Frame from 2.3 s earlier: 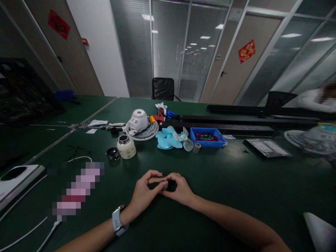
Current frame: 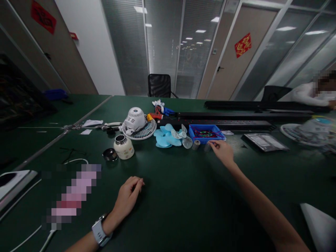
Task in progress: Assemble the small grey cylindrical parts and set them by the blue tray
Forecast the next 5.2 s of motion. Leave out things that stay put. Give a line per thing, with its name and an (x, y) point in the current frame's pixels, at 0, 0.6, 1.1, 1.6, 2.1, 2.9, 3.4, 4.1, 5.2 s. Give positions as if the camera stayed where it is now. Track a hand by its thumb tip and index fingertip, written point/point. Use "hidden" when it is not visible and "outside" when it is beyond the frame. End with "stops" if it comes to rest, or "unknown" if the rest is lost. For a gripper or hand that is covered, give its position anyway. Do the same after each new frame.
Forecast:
small grey cylindrical motor: (196, 145) (196, 145) (196, 145) (169, 182) (174, 182) (189, 153) (195, 146) stops
tiny metal ring: hidden hidden hidden hidden hidden hidden (151, 188) (198, 140) hidden
left hand: (142, 180)/(143, 188) (143, 180)/(143, 189) (144, 181)/(142, 191) (161, 191)/(164, 181) (172, 180)/(171, 176) (151, 188)/(149, 175) (139, 177)/(143, 178) (139, 180)/(142, 184) (140, 182)/(145, 184)
right hand: (210, 141)/(209, 142) (206, 143)/(208, 137) (194, 146)/(195, 137) (169, 190)/(165, 175) (171, 189)/(171, 176) (185, 157)/(186, 150) (174, 165)/(173, 155) (200, 140)/(199, 139) (204, 148)/(212, 140)

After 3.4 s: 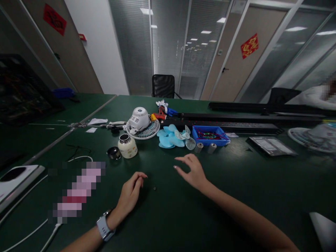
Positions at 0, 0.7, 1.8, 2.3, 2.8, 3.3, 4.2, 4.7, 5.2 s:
small grey cylindrical motor: (212, 148) hidden (214, 150) (172, 190) (168, 192) (199, 164) (210, 149) stops
tiny metal ring: (154, 188) (202, 142) hidden hidden hidden hidden hidden hidden hidden
left hand: (142, 177)/(146, 178) (142, 179)/(145, 184) (144, 181)/(148, 184) (169, 192)/(171, 180) (157, 187)/(156, 177) (156, 192)/(157, 178) (145, 177)/(148, 179) (147, 178)/(150, 180) (148, 179)/(150, 182)
right hand: (178, 166)/(177, 156) (204, 142)/(203, 141) (208, 149)/(216, 142) (169, 196)/(170, 178) (164, 199)/(167, 186) (195, 168)/(198, 162) (153, 196)/(152, 189) (213, 144)/(213, 144) (201, 150)/(202, 142)

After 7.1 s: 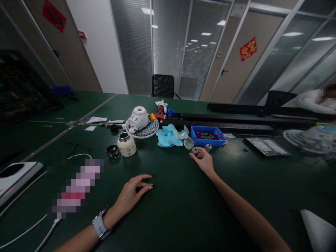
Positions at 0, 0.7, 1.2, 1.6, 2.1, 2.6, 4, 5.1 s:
small grey cylindrical motor: (208, 148) (208, 148) hidden hidden hidden (208, 149) (160, 200) (208, 154)
tiny metal ring: hidden (151, 188) (198, 146) (198, 146) (199, 146) hidden hidden hidden
left hand: (150, 188)/(151, 177) (141, 175)/(144, 174) (142, 175)/(144, 175) (143, 175)/(145, 175) (143, 176)/(145, 176) (143, 176)/(145, 176) (161, 199)/(158, 188) (136, 186)/(140, 189)
right hand: (191, 154)/(194, 149) (150, 196)/(149, 186) (201, 145)/(200, 145) (201, 145)/(201, 145) (201, 145)/(201, 145) (206, 146)/(210, 140) (159, 211)/(158, 194) (205, 157)/(207, 151)

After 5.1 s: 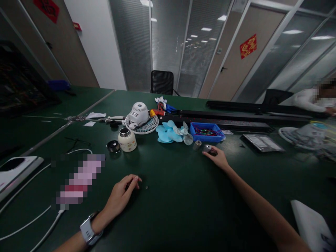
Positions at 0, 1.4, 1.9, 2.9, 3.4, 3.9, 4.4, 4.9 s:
small grey cylindrical motor: (197, 145) (197, 145) (197, 145) (197, 145) (198, 145) (174, 187) (168, 188) (168, 187)
tiny metal ring: (146, 187) (210, 142) (209, 142) hidden hidden hidden hidden hidden
right hand: (203, 152)/(205, 147) (213, 140)/(213, 141) (211, 141)/(210, 142) (210, 142)/(212, 138) (195, 145)/(198, 143) (172, 196)/(170, 183) (164, 198)/(168, 185) (163, 199)/(163, 186)

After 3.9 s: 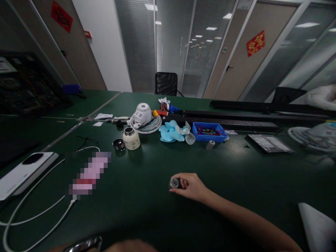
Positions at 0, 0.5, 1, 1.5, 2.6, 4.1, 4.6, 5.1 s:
small grey cylindrical motor: (210, 145) (210, 145) (210, 145) (210, 145) (210, 145) (209, 144) (173, 179) (172, 179)
small grey cylindrical motor: (174, 183) (169, 184) (168, 184) (204, 158) (212, 150) stops
tiny metal ring: hidden hidden hidden (150, 186) (166, 172) hidden hidden hidden
left hand: outside/(159, 241) (169, 182)/(172, 178) (152, 187)/(153, 172) (147, 178)/(151, 176) (138, 177)/(140, 185) (140, 177)/(143, 185) (160, 186)/(162, 177) (167, 178)/(166, 170)
right hand: (173, 192)/(171, 180) (166, 194)/(169, 182) (164, 195)/(165, 182) (200, 160)/(202, 158) (168, 173)/(167, 171) (207, 141)/(214, 133) (170, 187)/(167, 165) (169, 189)/(171, 175)

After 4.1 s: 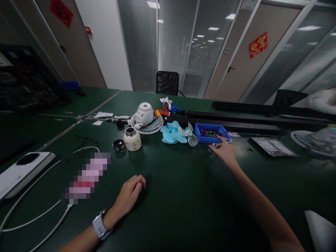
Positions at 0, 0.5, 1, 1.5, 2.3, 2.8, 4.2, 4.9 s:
small grey cylindrical motor: (213, 147) (177, 184) (176, 184) (179, 181) (206, 145) stops
small grey cylindrical motor: (217, 154) (217, 154) (217, 154) (217, 154) (217, 154) (217, 154) hidden (209, 165)
tiny metal ring: hidden hidden hidden (154, 189) (154, 189) (154, 189) (205, 142) hidden
left hand: (142, 181)/(144, 190) (163, 191)/(166, 182) (171, 183)/(170, 175) (155, 194)/(157, 175) (145, 177)/(150, 173) (141, 179)/(145, 183) (143, 180)/(147, 186) (148, 182)/(154, 182)
right hand: (211, 144)/(218, 136) (173, 193)/(171, 169) (172, 195)/(174, 179) (176, 188)/(178, 179) (203, 146)/(206, 137) (154, 194)/(153, 186) (209, 143)/(208, 141) (206, 170)/(203, 162)

